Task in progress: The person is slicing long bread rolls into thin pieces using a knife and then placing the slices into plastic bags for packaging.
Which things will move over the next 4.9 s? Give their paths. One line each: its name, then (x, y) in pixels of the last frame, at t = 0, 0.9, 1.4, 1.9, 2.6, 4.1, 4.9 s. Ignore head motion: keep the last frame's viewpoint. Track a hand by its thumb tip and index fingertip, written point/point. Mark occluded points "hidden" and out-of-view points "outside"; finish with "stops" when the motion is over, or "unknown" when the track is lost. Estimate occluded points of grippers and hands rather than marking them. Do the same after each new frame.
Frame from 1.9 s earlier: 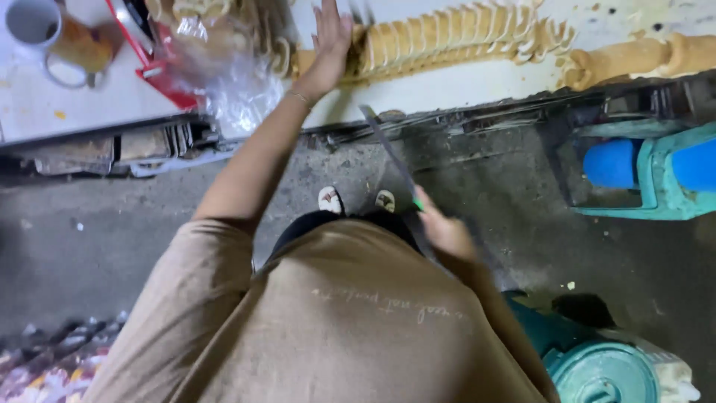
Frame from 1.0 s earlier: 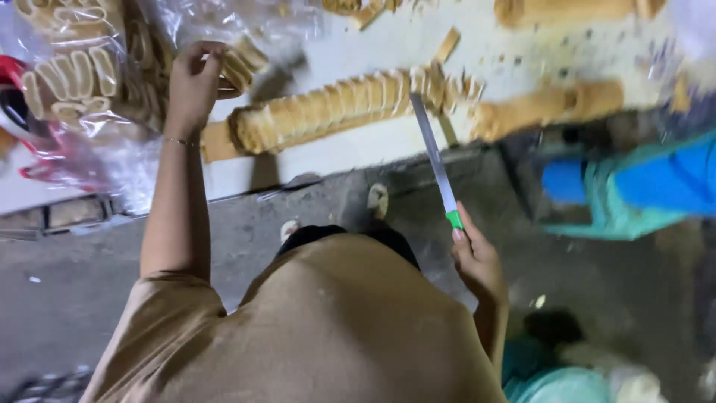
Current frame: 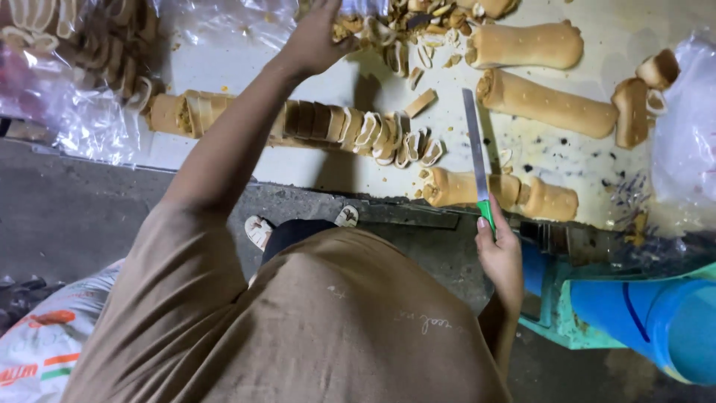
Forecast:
green-handled bread knife: (478, 160) (349, 115) (185, 141) (170, 107) (165, 129) (167, 169) (191, 154)
left hand: (355, 49)/outside (198, 155)/(178, 100) (186, 144)/(176, 112) (187, 135)/(187, 115) (194, 132)/(187, 111) (194, 131)/(189, 115) (188, 128)/(186, 111)
right hand: (483, 220)/(494, 194) (371, 189)/(378, 160) (201, 218)/(204, 184) (187, 181)/(187, 150) (174, 199)/(188, 167) (173, 217)/(183, 186) (198, 208)/(197, 177)

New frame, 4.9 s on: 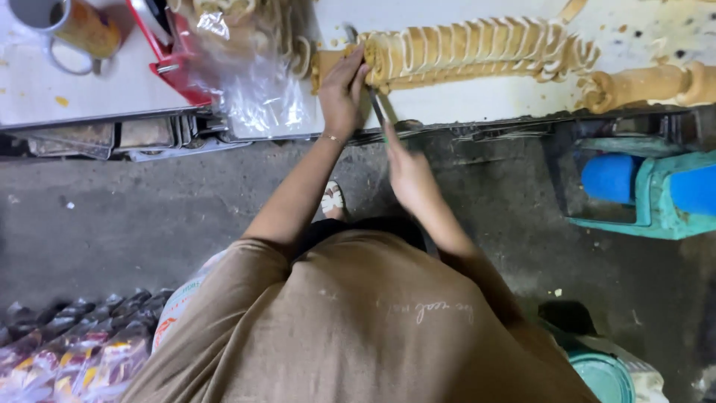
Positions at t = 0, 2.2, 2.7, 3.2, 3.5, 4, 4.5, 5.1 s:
green-handled bread knife: (375, 101) (461, 149) (384, 123) (354, 91) (345, 58) (347, 74) (347, 84) (390, 182)
right hand: (387, 157)/(384, 124) (504, 214)/(492, 182) (416, 194)/(413, 162) (371, 170)/(376, 138) (360, 141)/(364, 101) (363, 140)/(364, 108) (361, 147)/(364, 114) (419, 240)/(415, 208)

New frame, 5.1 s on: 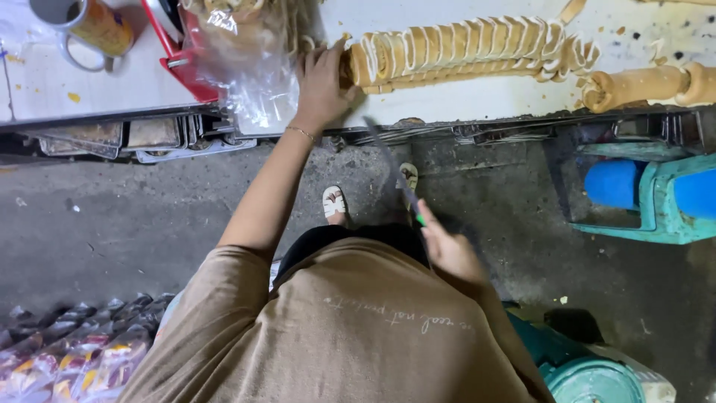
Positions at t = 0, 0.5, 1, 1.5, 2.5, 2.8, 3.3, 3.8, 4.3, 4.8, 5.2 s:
green-handled bread knife: (397, 174) (453, 164) (396, 105) (349, 92) (349, 105) (348, 161) (326, 102) (324, 101) (321, 90) (315, 75) (320, 84)
bread end piece: (343, 67) (340, 27) hidden hidden hidden hidden hidden hidden hidden hidden hidden
left hand: (355, 86)/(347, 46) (355, 27)/(339, 21) (320, 75)/(330, 75) (326, 86)/(337, 60) (329, 86)/(340, 57) (326, 89)/(338, 59) (320, 91)/(320, 74) stops
right hand: (426, 231)/(422, 200) (480, 223)/(471, 194) (430, 181)/(424, 144) (361, 173)/(366, 135) (355, 163)/(358, 125) (373, 228)/(372, 194) (345, 173)/(352, 140) (345, 172)/(350, 137) (344, 161)/(348, 127) (337, 148)/(343, 115) (338, 155)/(342, 120)

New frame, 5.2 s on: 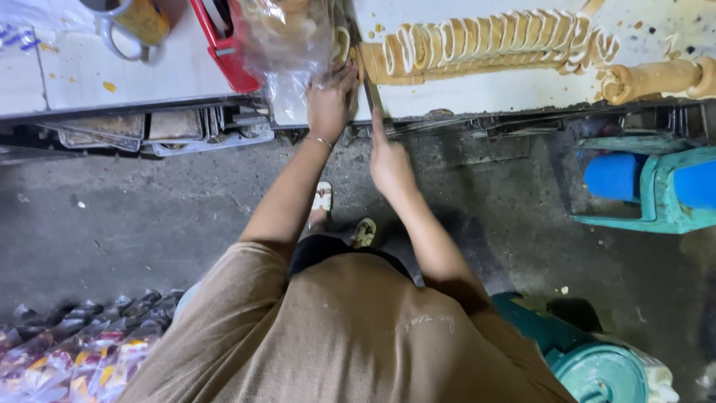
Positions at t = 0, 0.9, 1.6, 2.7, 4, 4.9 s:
green-handled bread knife: (368, 78) (385, 154) (493, 148) outside stops
long row of sliced bread: (487, 45) (487, 45) (487, 45) (478, 35) outside outside
clear plastic bag: hidden hidden hidden hidden outside (522, 52)
left hand: (358, 83)/(360, 69) (349, 84)/(351, 69) (419, 74)/(409, 61) (429, 77)/(388, 23) (370, 88)/(349, 82) (623, 85)/(614, 69)
right hand: (375, 148)/(380, 113) (404, 222)/(405, 189) (506, 221)/(508, 191) (542, 69)/outside outside (660, 50)/(639, 52)

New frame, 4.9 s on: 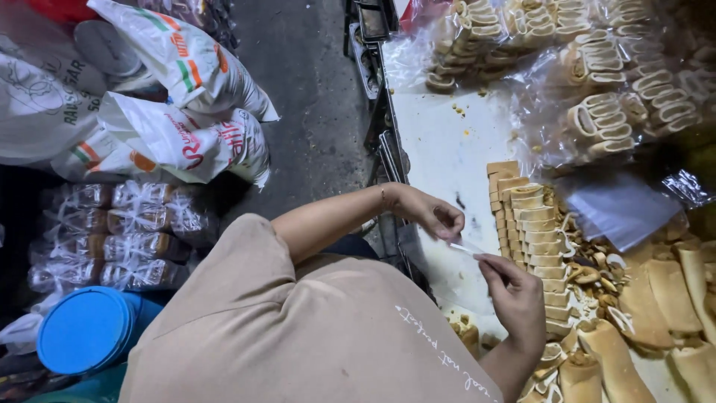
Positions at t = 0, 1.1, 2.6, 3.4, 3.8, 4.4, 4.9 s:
clear plastic bag: (468, 252) (476, 170) (457, 141) (457, 141) (466, 137) (473, 143) (457, 128)
handful of bread slices: hidden (542, 152) (486, 237) (485, 230) (474, 196) (466, 121) (496, 98)
left hand: (447, 240)/(460, 241) (497, 117)/(503, 120) (450, 241)/(475, 224) (452, 246)/(488, 225) (442, 140)/(454, 141) (438, 129)/(452, 119) (435, 114)/(427, 114)
right hand: (483, 269)/(478, 255) (510, 160)/(511, 176) (464, 243)/(491, 249) (472, 238)/(487, 245) (437, 197)/(472, 207) (424, 140)/(447, 129) (472, 133)/(479, 122)

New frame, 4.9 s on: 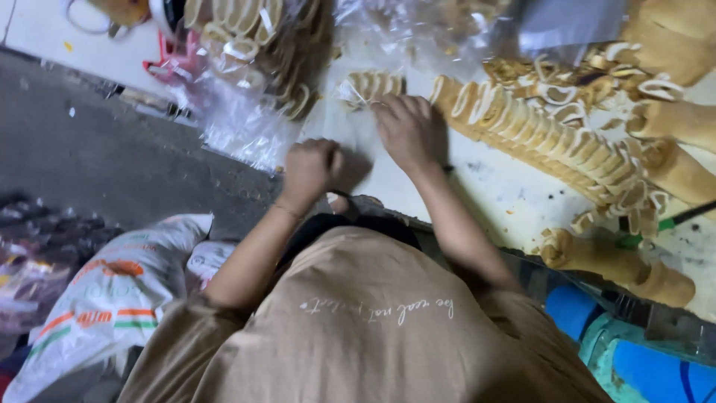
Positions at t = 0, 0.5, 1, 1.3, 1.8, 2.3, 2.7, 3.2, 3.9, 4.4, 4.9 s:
clear plastic bag: (352, 106) (389, 149) (363, 169) (363, 146) outside outside outside hidden hidden hidden hidden
handful of bread slices: (371, 88) (381, 172) (360, 191) (350, 174) outside outside outside hidden hidden hidden hidden
clear plastic bag: hidden hidden hidden hidden hidden (584, 0) (619, 9) (587, 217) (520, 225) (409, 75) (387, 140)
handful of bread slices: hidden hidden hidden hidden hidden hidden hidden (631, 170) (631, 170) (610, 156) (601, 169)
left hand: (339, 152)/(333, 159) (365, 129)/(392, 121) (363, 154)/(387, 134) (374, 154)/(382, 124) outside outside (486, 91)/(505, 59) (563, 207)/(586, 193) (539, 182)/(539, 184) (414, 113)/(426, 107) (507, 179)/(511, 177)
right hand: (383, 119)/(375, 102) (466, 105)/(481, 88) (365, 169)/(390, 179) (388, 164)/(393, 151) (471, 158)/(470, 149) (569, 42)/(593, 44) (639, 34)/(647, 19) (581, 226)/(624, 204) (518, 219)/(525, 204) (551, 156)/(600, 123) (591, 155)/(623, 154)

